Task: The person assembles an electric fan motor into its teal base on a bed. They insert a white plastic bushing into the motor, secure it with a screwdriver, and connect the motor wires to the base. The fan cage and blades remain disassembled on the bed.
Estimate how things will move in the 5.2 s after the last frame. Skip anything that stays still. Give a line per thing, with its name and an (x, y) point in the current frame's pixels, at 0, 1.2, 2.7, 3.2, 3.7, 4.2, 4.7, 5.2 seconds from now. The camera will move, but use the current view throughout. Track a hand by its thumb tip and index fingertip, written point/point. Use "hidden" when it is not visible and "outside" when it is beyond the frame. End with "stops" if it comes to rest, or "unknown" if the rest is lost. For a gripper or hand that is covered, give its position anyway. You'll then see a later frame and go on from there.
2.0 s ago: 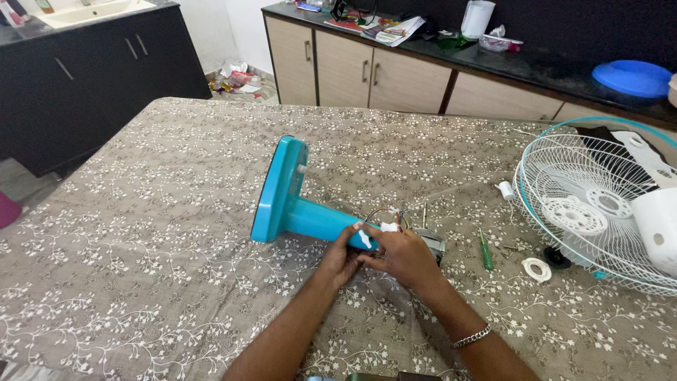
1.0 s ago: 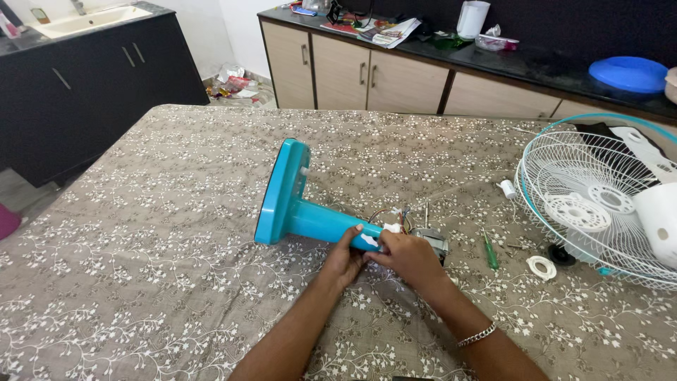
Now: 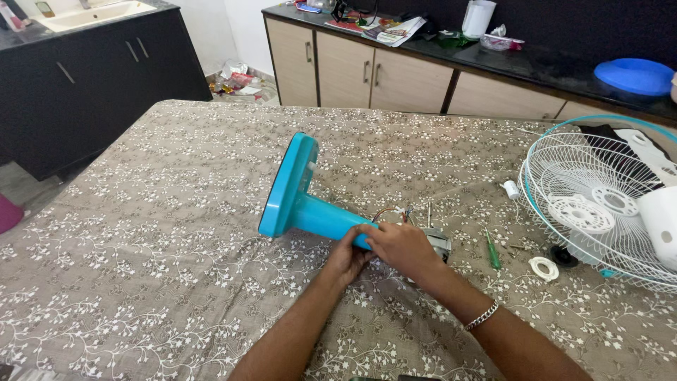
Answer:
metal fan motor: (437, 243) (425, 269) (430, 259) stops
long thin metal screw: (517, 247) (517, 247) (514, 247) (465, 225) (403, 228) stops
left hand: (360, 225)/(370, 227) (361, 223)/(369, 227) (360, 226)/(364, 226) (356, 228)/(352, 231) (371, 231)/(362, 235) (400, 223)/(400, 217) (396, 230)/(398, 226) (391, 230)/(395, 223)
right hand: (368, 244)/(366, 229) (374, 246)/(374, 230) (524, 250)/(522, 249) (470, 218)/(465, 217) (408, 234)/(401, 224) (415, 225)/(411, 216) (422, 222)/(410, 214) (424, 221)/(406, 222)

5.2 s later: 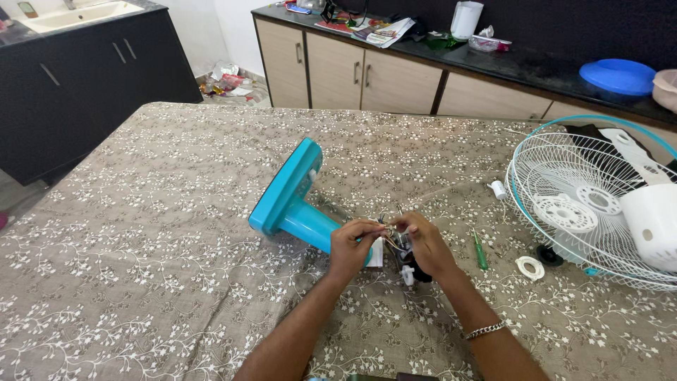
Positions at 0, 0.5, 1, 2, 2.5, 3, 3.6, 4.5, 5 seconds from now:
long thin metal screw: (388, 226) (388, 230) (388, 228) (386, 239) stops
left hand: (378, 233)/(382, 226) (378, 233)/(381, 228) (377, 234)/(381, 228) (383, 242)/(381, 234) (384, 250)/(383, 240) (383, 250)/(382, 240) (386, 246)/(382, 237) (387, 247)/(389, 235) (384, 250)/(383, 237)
right hand: (411, 224)/(393, 224) (402, 228)/(396, 222) (407, 229)/(393, 223) (393, 241)/(392, 232) (396, 241)/(394, 238) (394, 246)/(392, 238) (391, 253)/(395, 241) (399, 248)/(398, 240) (397, 249)/(394, 241)

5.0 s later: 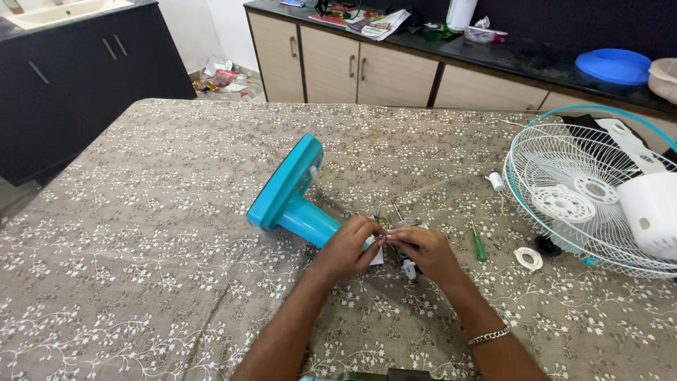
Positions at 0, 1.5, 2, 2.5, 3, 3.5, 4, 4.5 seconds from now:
left hand: (381, 244)/(380, 231) (386, 257)/(371, 246) (386, 254)/(374, 235) (385, 252)/(373, 241) (383, 243)/(377, 232) (381, 242)/(376, 229) (384, 244)/(375, 233) (381, 241)/(371, 239)

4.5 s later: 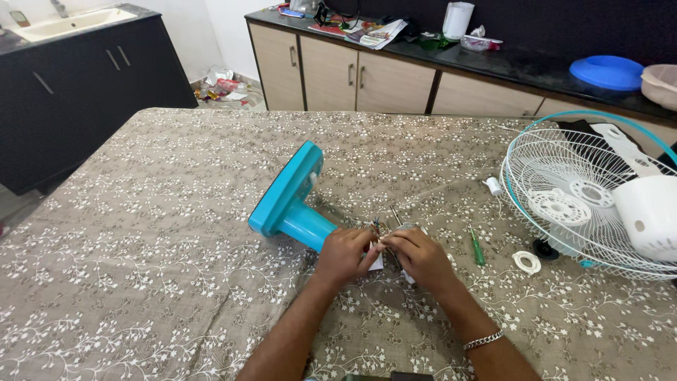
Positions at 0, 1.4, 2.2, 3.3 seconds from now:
metal fan motor: (407, 260) (407, 260) (407, 260) (421, 258)
long thin metal screw: (380, 241) (409, 247) hidden hidden
left hand: (380, 246)/(370, 244) (399, 264)/(398, 244) (326, 252)/(318, 244) (346, 235)/(346, 234)
right hand: (393, 249)/(387, 239) (421, 237)/(417, 254) (437, 218)/(443, 222) (406, 235)/(426, 226)

